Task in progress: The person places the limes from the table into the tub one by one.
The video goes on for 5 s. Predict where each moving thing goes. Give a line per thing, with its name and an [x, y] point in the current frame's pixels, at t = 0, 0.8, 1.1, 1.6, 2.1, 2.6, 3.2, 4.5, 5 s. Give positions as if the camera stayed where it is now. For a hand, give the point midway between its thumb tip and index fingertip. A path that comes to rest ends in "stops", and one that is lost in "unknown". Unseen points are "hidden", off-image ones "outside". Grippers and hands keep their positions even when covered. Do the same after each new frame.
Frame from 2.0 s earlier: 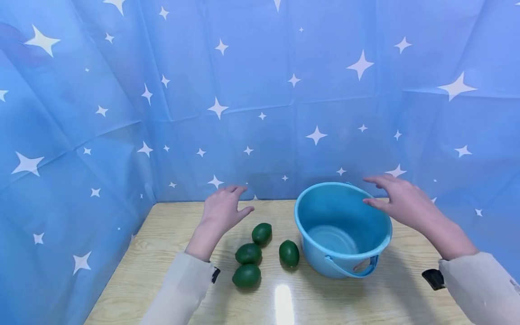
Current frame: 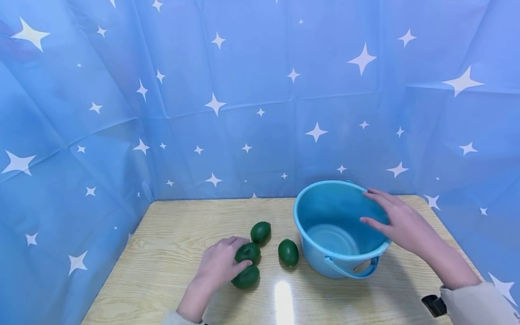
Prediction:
left hand: [257, 253] [257, 264] [257, 266] [255, 272] [256, 277] [255, 279] [258, 281] [259, 285] [259, 286]

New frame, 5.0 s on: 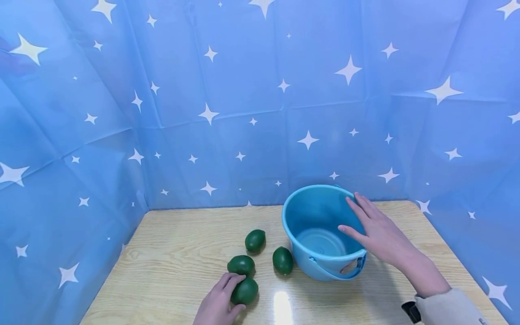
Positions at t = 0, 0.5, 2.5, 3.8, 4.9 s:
green lime: [245, 291] [244, 291] [249, 286] [254, 279] [257, 270]
left hand: [253, 294] [253, 293] [257, 287] [263, 281] [265, 271]

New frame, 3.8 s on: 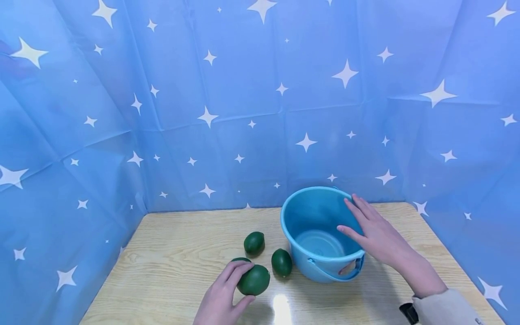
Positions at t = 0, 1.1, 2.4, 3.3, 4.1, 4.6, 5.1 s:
green lime: [253, 280] [256, 271] [263, 265] [266, 262] [269, 259] [273, 257] [276, 254]
left hand: [262, 282] [264, 272] [270, 267] [274, 264] [276, 261] [280, 259] [283, 256]

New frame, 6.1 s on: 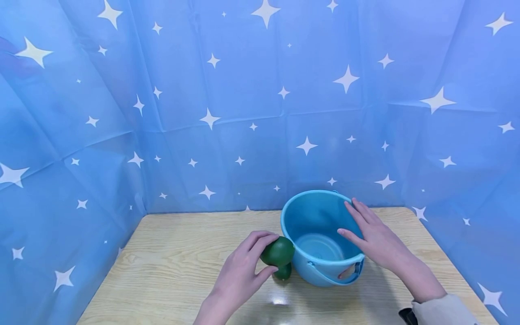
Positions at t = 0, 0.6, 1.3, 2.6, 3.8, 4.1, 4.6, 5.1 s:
green lime: [278, 251] [279, 249] [281, 244] [284, 239] [290, 230] [291, 226] [292, 223] [294, 219]
left hand: [285, 254] [286, 251] [288, 247] [292, 241] [297, 231] [298, 228] [299, 224] [301, 220]

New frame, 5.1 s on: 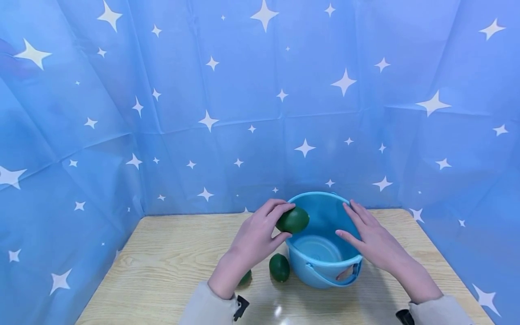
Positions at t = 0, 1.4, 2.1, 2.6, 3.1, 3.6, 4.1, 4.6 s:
green lime: [292, 220] [300, 219] [303, 220] [304, 220] [304, 221] [333, 254] stops
left hand: [300, 221] [308, 220] [310, 221] stops

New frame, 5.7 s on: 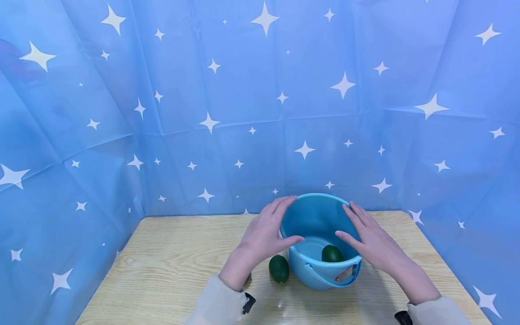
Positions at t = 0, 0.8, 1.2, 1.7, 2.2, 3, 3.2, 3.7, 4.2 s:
left hand: [307, 218] [303, 219] [297, 221] [284, 224] [275, 226] unknown

